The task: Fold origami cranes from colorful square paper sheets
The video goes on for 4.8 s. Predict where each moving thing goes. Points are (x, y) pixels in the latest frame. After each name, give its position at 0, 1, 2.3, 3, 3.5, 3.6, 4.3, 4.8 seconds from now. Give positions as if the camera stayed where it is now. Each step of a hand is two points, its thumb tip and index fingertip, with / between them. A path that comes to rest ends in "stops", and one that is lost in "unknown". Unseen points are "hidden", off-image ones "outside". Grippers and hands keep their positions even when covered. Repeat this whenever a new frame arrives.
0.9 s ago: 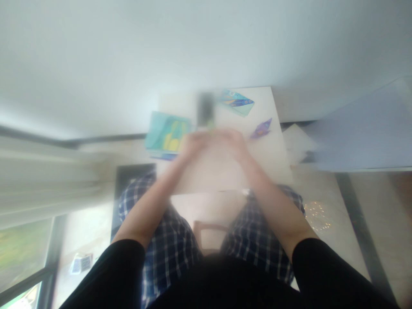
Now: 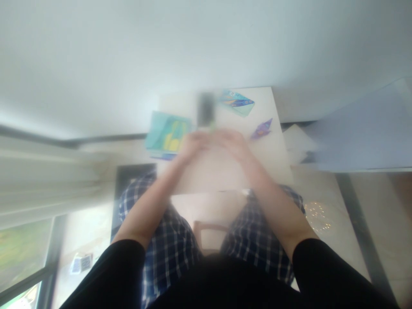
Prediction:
green and yellow folded origami paper: (212, 131) (212, 142) (214, 145) (213, 140) (212, 142) (211, 142) (211, 139) (208, 136)
left hand: (210, 139)/(209, 139) (207, 138)/(209, 136) (212, 141)/(212, 140) (209, 135)/(208, 133) (212, 138)/(217, 133) (212, 141)/(217, 135) (212, 148)/(214, 134) unknown
right hand: (214, 137)/(213, 136) (213, 139)/(213, 143) (216, 137)/(217, 139) (215, 139)/(212, 132) (215, 141)/(216, 130) (215, 141)/(215, 129) (218, 132)/(216, 126) (213, 137)/(213, 133)

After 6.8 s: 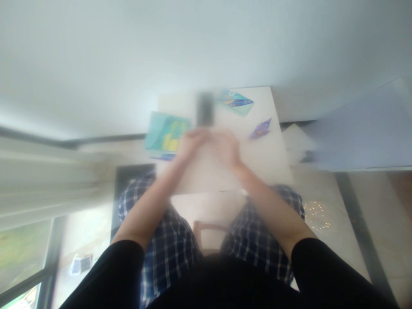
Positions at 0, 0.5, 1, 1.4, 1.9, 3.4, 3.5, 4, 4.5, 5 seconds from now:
left hand: (208, 136)/(207, 134) (208, 135)/(208, 128) (211, 139)/(208, 125) (206, 137)/(207, 137) (207, 139)/(208, 137) (212, 138)/(212, 140) (209, 137)/(210, 141) (207, 136)/(206, 134) stops
right hand: (211, 142)/(208, 138) (214, 136)/(211, 134) (216, 133)/(215, 131) (216, 136)/(213, 132) (216, 139)/(211, 137) (216, 132)/(210, 140) (216, 129)/(209, 139) (210, 141)/(210, 142) (215, 136)/(211, 136) (217, 135)/(214, 134)

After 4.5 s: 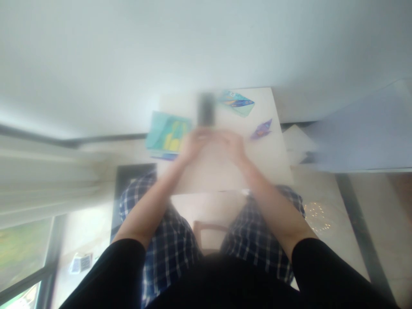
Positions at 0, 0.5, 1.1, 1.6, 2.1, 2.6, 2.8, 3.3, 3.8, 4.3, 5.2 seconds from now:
left hand: (208, 138)/(209, 133) (209, 134)/(208, 132) (207, 132)/(206, 134) (205, 134)/(206, 126) (214, 140)/(212, 133) (211, 137)/(211, 134) (212, 141)/(211, 133) (210, 138)/(209, 130) (211, 139)/(211, 137) (206, 135)/(207, 132) (201, 130)/(204, 130)
right hand: (215, 136)/(212, 136) (218, 135)/(215, 135) (216, 136)/(213, 133) (218, 137)/(220, 134) (219, 137)/(223, 135) (219, 135)/(224, 135) (218, 136)/(222, 135) (218, 135)/(223, 134) (219, 132)/(218, 130) (226, 127)/(223, 128) (226, 128)/(224, 128)

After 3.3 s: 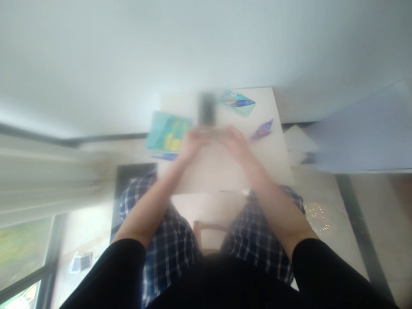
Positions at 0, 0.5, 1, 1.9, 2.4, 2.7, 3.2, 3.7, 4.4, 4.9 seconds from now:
left hand: (210, 138)/(210, 130) (212, 139)/(211, 137) (207, 134)/(208, 132) (202, 130)/(204, 130) (197, 129)/(204, 130) (201, 132)/(206, 134) (211, 133)/(210, 129) (207, 136)/(209, 134) (213, 142)/(213, 138) (212, 142)/(210, 133)
right hand: (219, 135)/(224, 134) (220, 132)/(219, 130) (227, 126)/(223, 128) (226, 128)/(225, 128) (223, 130)/(221, 130) (220, 133)/(218, 132) (223, 128)/(219, 128) (217, 131)/(218, 134) (219, 137)/(220, 139) (218, 134)/(219, 138)

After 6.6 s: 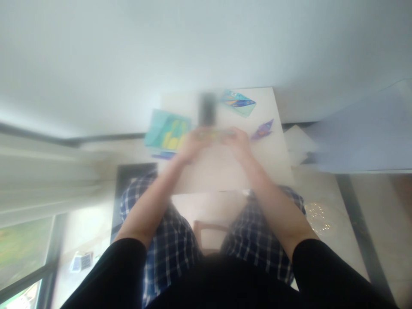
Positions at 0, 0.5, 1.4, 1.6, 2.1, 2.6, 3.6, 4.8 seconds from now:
right hand: (220, 135)/(222, 134) (223, 129)/(223, 131) (225, 130)/(231, 127) (226, 128)/(233, 126) (227, 128)/(233, 127) (228, 132)/(234, 126) (221, 134)/(226, 134) (224, 131)/(225, 129)

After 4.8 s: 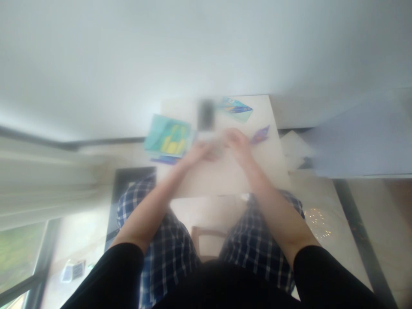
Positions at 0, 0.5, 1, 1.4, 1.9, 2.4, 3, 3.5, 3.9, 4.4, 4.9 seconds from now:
green and yellow folded origami paper: (212, 142) (215, 140) (216, 133) (217, 139) (215, 139) (213, 140) (213, 147) stops
left hand: (215, 146)/(218, 145) (213, 147)/(214, 136) (204, 130)/(195, 116) (211, 145)/(212, 135) (209, 144)/(208, 139) (213, 147)/(213, 146) (211, 146)/(211, 143) stops
right hand: (223, 135)/(223, 134) (222, 135)/(222, 135) (228, 132)/(227, 131) (222, 137)/(219, 136) (223, 136)/(221, 134) (225, 134)/(222, 133) (221, 138)/(222, 139) (219, 141)/(218, 140) (221, 140)/(217, 138) (221, 142)/(217, 145) (223, 139)/(220, 143)

